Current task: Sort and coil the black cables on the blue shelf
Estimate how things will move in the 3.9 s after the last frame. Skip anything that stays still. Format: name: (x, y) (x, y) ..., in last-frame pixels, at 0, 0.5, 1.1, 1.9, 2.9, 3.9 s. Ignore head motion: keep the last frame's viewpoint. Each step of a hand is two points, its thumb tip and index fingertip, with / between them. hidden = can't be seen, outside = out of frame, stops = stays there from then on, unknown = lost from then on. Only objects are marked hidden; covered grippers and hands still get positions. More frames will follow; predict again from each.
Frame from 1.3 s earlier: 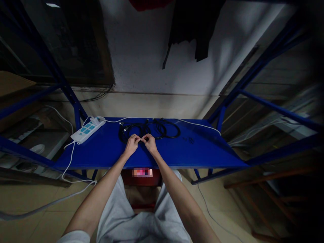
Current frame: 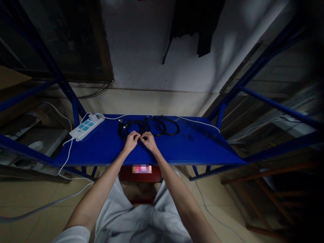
coiled black cable: (135, 132) (135, 132) (135, 133) (133, 142) (134, 139) (144, 133)
left hand: (139, 135)/(140, 137) (138, 136)/(140, 138) (135, 132)/(138, 133) (126, 153)/(133, 151) (135, 152)/(136, 151) (143, 144)/(141, 146)
right hand: (140, 137)/(140, 138) (142, 136)/(141, 138) (147, 131)/(145, 129) (177, 153)/(174, 150) (186, 133)/(185, 136) (164, 131)/(162, 132)

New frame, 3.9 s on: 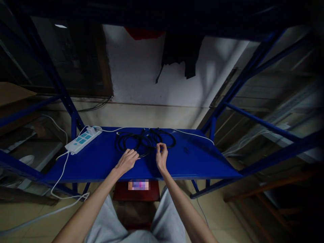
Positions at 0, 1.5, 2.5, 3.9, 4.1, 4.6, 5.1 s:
left hand: (139, 157)/(137, 160) (141, 156)/(139, 157) (140, 157)/(138, 158) (144, 157)/(144, 153) stops
right hand: (159, 144)/(158, 145) (148, 148)/(147, 149) (146, 149)/(145, 151) (145, 152)/(143, 154) (145, 152)/(143, 154) (145, 151)/(146, 152) (145, 150)/(146, 153)

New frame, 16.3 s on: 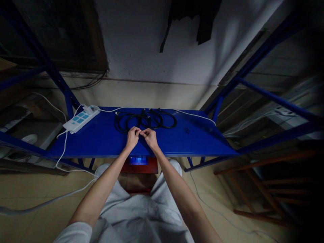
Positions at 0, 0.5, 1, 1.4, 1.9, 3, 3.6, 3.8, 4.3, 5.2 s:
coiled black cable: (138, 126) (138, 126) (138, 126) (138, 125) (138, 125) (139, 124) (139, 123) (139, 124) (139, 126) (145, 130)
left hand: (140, 130)/(141, 132) (141, 131)/(142, 132) (142, 132)/(142, 133) (142, 131)/(143, 134) (142, 131)/(144, 133) (141, 132)/(143, 133) (141, 132)/(143, 133) (141, 132)/(143, 134) (142, 132)/(143, 134) (151, 141)/(147, 141)
right hand: (141, 133)/(141, 133) (141, 133)/(142, 129) (142, 133)/(142, 133) (143, 133)/(142, 133) (143, 132)/(143, 132) (144, 133)/(144, 135) (146, 131)/(145, 133) (146, 131)/(145, 133) (148, 132)/(147, 133) (165, 132)/(163, 130)

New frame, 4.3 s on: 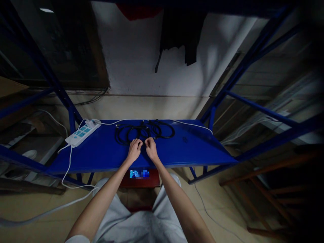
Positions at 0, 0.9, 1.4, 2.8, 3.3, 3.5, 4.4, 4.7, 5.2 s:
coiled black cable: (138, 137) (143, 141) (140, 139) (95, 146) (92, 147) stops
left hand: (141, 143)/(142, 145) (151, 151)/(146, 152) (145, 149)/(141, 150) (102, 154)/(100, 154) (115, 151)/(119, 142) (116, 150)/(117, 140) stops
right hand: (147, 142)/(146, 143) (163, 142)/(161, 140) (163, 144)/(160, 142) stops

